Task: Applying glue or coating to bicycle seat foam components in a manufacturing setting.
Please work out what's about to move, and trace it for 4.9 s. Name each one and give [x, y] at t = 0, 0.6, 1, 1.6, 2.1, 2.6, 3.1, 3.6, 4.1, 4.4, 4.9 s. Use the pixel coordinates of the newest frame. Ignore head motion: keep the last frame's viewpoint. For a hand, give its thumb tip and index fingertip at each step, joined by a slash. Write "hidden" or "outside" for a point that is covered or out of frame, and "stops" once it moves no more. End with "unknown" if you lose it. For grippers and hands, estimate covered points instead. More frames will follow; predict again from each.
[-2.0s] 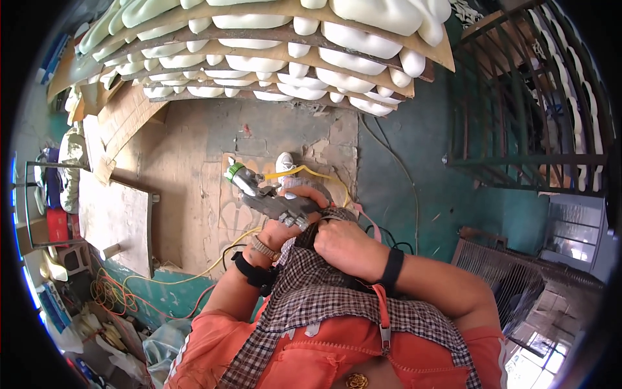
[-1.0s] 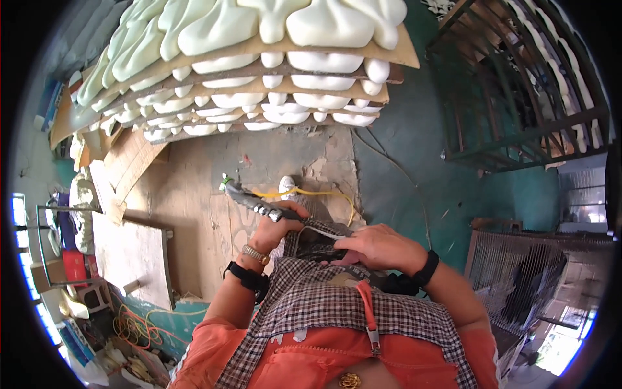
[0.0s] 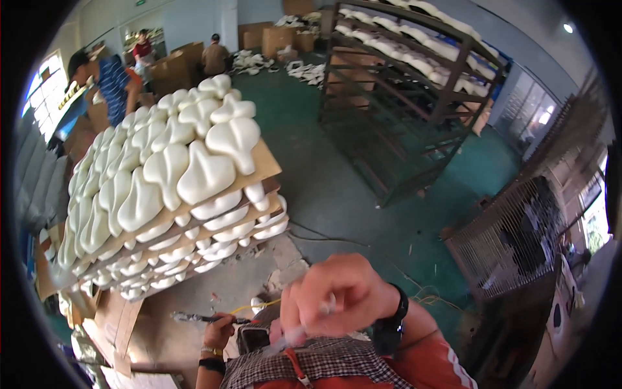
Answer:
metal spray gun with hoses: [196, 318] [194, 325] [193, 326] [202, 321] [213, 329] [217, 332] [204, 321] [278, 273] [337, 142] [286, 95] [272, 62]
left hand: [228, 318]/[229, 318] [223, 324]/[222, 323] [221, 324]/[220, 324] [233, 321]/[233, 321] [250, 334]/[249, 331] [252, 332]/[249, 326] [247, 325]/[246, 323] [309, 306]/[313, 283] [226, 282]/[222, 279] [197, 303]/[195, 304] [201, 302]/[203, 304]
right hand: [306, 324]/[308, 322] outside outside outside [256, 333]/[254, 332] [275, 333]/[274, 331] [277, 322]/[270, 312] [287, 297]/[281, 265] [332, 157]/[337, 131] [279, 108]/[281, 87] [264, 79]/[266, 65]

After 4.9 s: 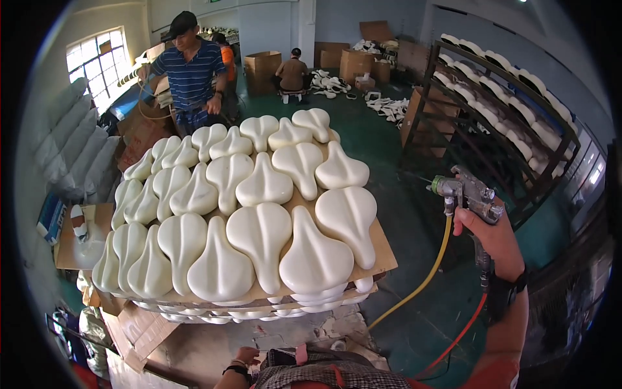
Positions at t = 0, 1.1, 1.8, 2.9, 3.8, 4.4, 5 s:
metal spray gun with hoses: [469, 194] [454, 231] [426, 208] [479, 337] [492, 383] outside outside
left hand: [258, 350]/[259, 351] [250, 355]/[253, 357] [249, 369]/[250, 367] [256, 384]/[255, 379] [253, 377]/[253, 376] [228, 383]/[228, 377] [222, 366]/[224, 364]
right hand: [460, 220]/[456, 187] [445, 251]/[444, 210] [413, 246]/[409, 195] [466, 358]/[472, 318] outside/[494, 365] outside unknown

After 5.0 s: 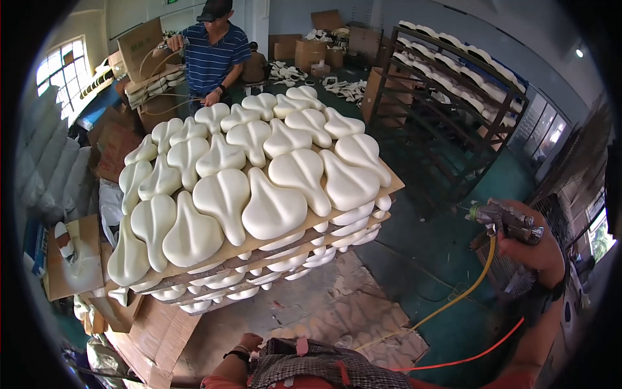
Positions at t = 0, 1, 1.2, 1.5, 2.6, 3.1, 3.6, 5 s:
metal spray gun with hoses: [505, 221] [393, 116] [400, 119] [376, 108] [347, 124] [459, 215] [478, 213] [355, 333]
left hand: [262, 341]/[263, 340] [255, 355]/[253, 349] [253, 357]/[252, 352] [249, 341]/[249, 340] [241, 354]/[244, 353] [255, 369]/[254, 363] [249, 378]/[248, 375] [218, 363]/[219, 362]
right hand: [503, 252]/[495, 208] [393, 141]/[381, 109] [402, 143]/[389, 111] [372, 130]/[361, 100] [347, 156]/[337, 115] [457, 238]/[440, 191] [473, 248]/[464, 200] [339, 372]/[349, 276]

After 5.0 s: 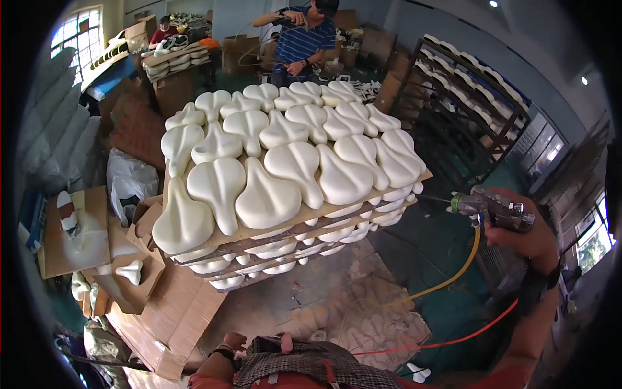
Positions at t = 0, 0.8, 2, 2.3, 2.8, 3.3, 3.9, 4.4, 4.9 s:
metal spray gun with hoses: [491, 209] [471, 178] [417, 180] [464, 229] [485, 210] [398, 149] [371, 148] [400, 160] [429, 277]
left hand: [246, 343]/[246, 341] [251, 333]/[251, 335] [218, 339]/[218, 337] [224, 352]/[225, 348] [228, 354]/[228, 350] [218, 347]/[218, 348] [209, 356]/[209, 353] [211, 359]/[214, 357] [215, 350]/[217, 352]
right hand: [490, 231]/[480, 187] [473, 201]/[461, 163] [420, 211]/[401, 157] [462, 256]/[444, 202] [480, 246]/[471, 194] [391, 182]/[380, 129] [358, 175]/[350, 117] [394, 208]/[381, 146] [432, 307]/[413, 237]

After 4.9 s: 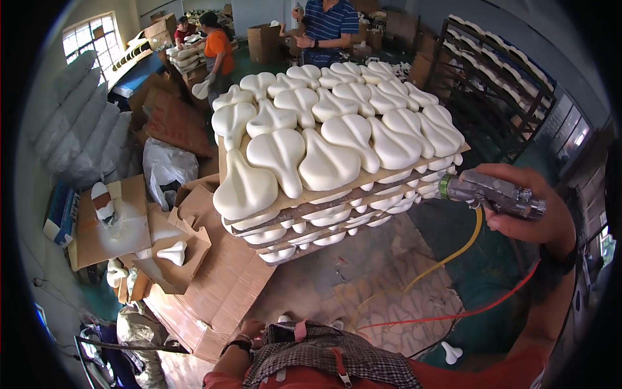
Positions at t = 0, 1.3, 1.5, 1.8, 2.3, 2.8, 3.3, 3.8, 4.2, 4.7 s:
metal spray gun with hoses: [491, 194] [373, 77] [362, 81] [364, 99] [283, 87] [250, 119] [259, 176] [277, 251] [284, 279] [324, 227]
left hand: [262, 324]/[264, 327] [239, 317]/[240, 318] [236, 327]/[235, 324] [234, 319]/[235, 320] [234, 333]/[233, 328] [231, 338]/[230, 333] [231, 341]/[228, 337] [234, 326]/[234, 324] [236, 324]/[236, 323] [233, 320]/[235, 322]
right hand: [496, 220]/[476, 164] [372, 108]/[368, 89] [358, 105]/[355, 86] [365, 125]/[357, 83] [274, 112]/[277, 75] [250, 149]/[239, 103] [264, 208]/[249, 153] [287, 291]/[258, 228] [299, 308]/[265, 244] [325, 273]/[308, 202]

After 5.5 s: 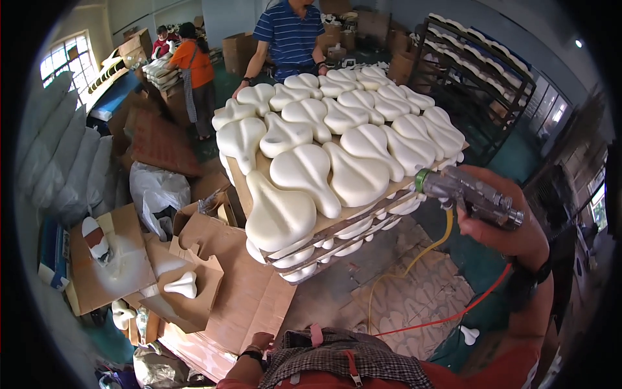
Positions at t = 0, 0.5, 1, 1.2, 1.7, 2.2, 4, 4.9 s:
metal spray gun with hoses: [468, 194] [481, 199] [509, 199] [500, 233] [487, 249] [477, 234] [506, 118] [507, 107]
wooden board of foam bicycle seats: [330, 128] [330, 128] [330, 128] [330, 128] [346, 130] [392, 104] [482, 75] [482, 75]
left hand: [273, 335]/[273, 335] [298, 309]/[298, 311] [386, 234]/[385, 236] [378, 200]/[380, 201] [365, 196]/[365, 197] [426, 159]/[424, 160] [450, 178]/[445, 182] [399, 241]/[395, 246]
right hand: [469, 233]/[457, 180] [487, 219]/[468, 177] [508, 213]/[503, 191] [498, 239]/[497, 226] [485, 253]/[485, 248] [477, 233]/[477, 230] [510, 124]/[502, 115] [508, 111]/[502, 102]

